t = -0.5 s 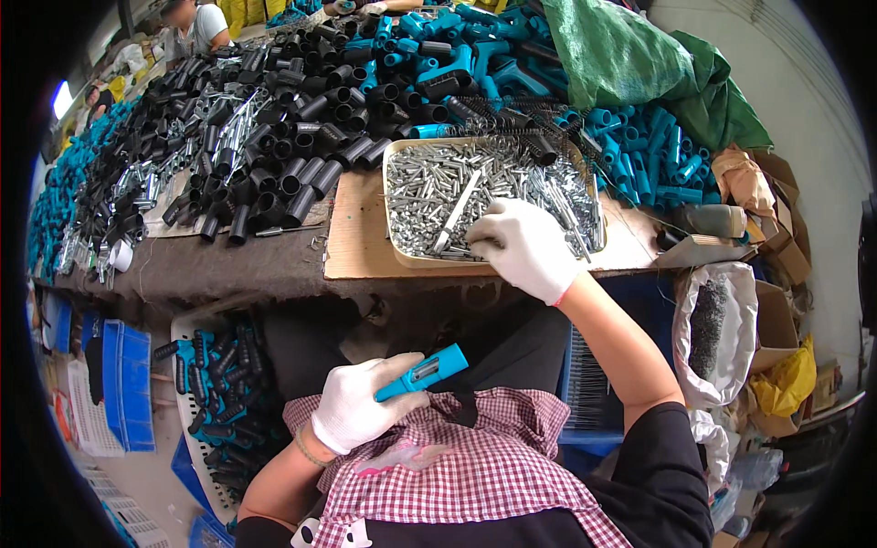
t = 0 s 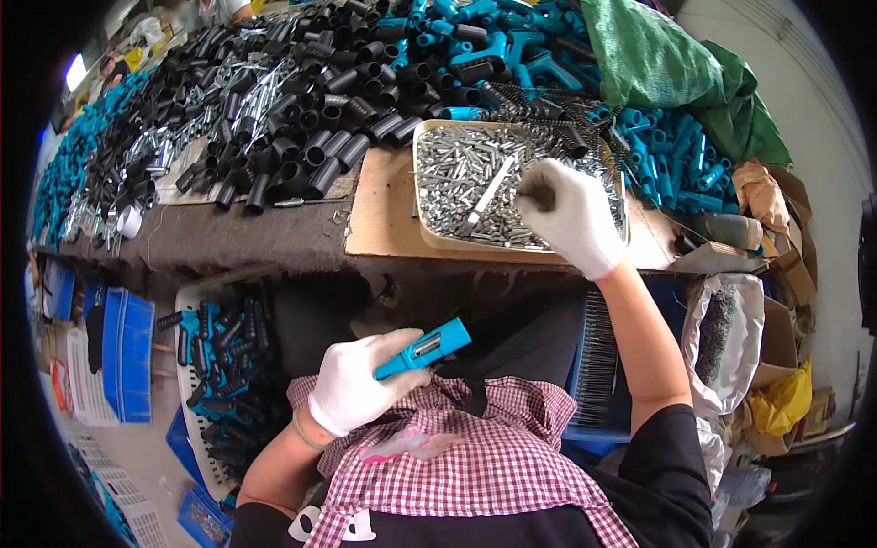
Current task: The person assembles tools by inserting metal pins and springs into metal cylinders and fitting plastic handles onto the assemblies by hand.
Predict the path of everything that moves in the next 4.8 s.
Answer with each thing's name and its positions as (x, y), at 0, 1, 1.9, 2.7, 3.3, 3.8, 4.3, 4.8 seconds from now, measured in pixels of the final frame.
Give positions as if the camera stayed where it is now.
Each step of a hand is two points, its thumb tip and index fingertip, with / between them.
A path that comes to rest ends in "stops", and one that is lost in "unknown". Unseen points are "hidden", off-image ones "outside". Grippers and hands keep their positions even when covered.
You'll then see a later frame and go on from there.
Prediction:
teal plastic tool handle: (422, 351) (399, 374) (421, 381) (413, 370) (429, 304) (426, 282) (424, 292) (411, 299)
long metal cylinder: (589, 200) (589, 200) (589, 200) (589, 200) (592, 205) (449, 288) (426, 275) (564, 171)
left hand: (423, 378)/(419, 336) (424, 381)/(416, 351) (419, 403)/(422, 368) (410, 403)/(415, 351) (402, 341)/(411, 315) (410, 341)/(412, 295) (400, 350)/(399, 289) (390, 349)/(383, 303)
right hand: (522, 207)/(526, 198) (424, 369)/(431, 359) (427, 398)/(438, 380) (436, 388)/(440, 362) (584, 208)/(591, 205) (481, 323)/(477, 281) (463, 318)/(442, 271) (574, 215)/(577, 178)

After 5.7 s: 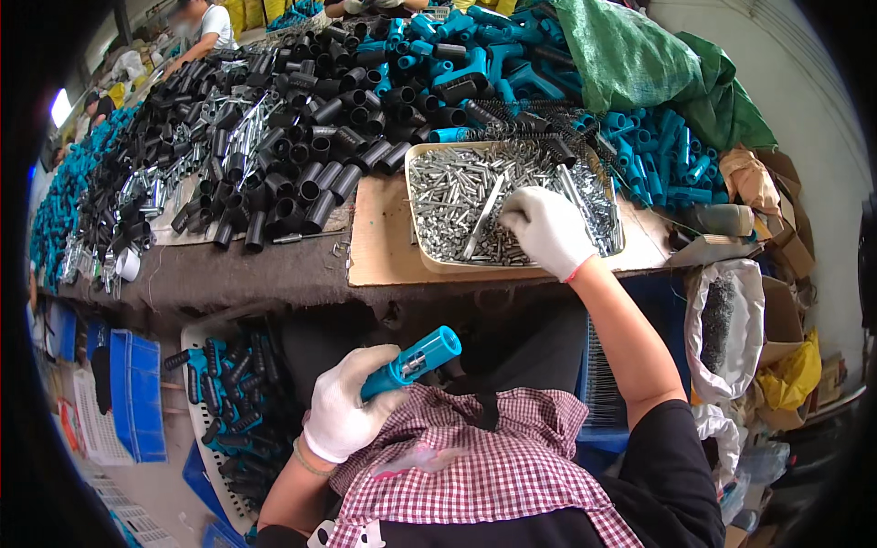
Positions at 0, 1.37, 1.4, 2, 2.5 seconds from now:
teal plastic tool handle: (412, 363) (426, 369) (425, 371) (441, 390) (423, 396)
small metal pin: hidden (523, 195) (525, 195) (446, 356) hidden
left hand: (405, 393)/(393, 353) (413, 401)/(408, 363) (412, 401)/(407, 363) (420, 416)/(422, 373) (422, 415)/(427, 350)
right hand: (504, 216)/(509, 214) (532, 199)/(528, 201) (533, 198)/(530, 200) (447, 351)/(450, 349) (433, 400)/(436, 378)

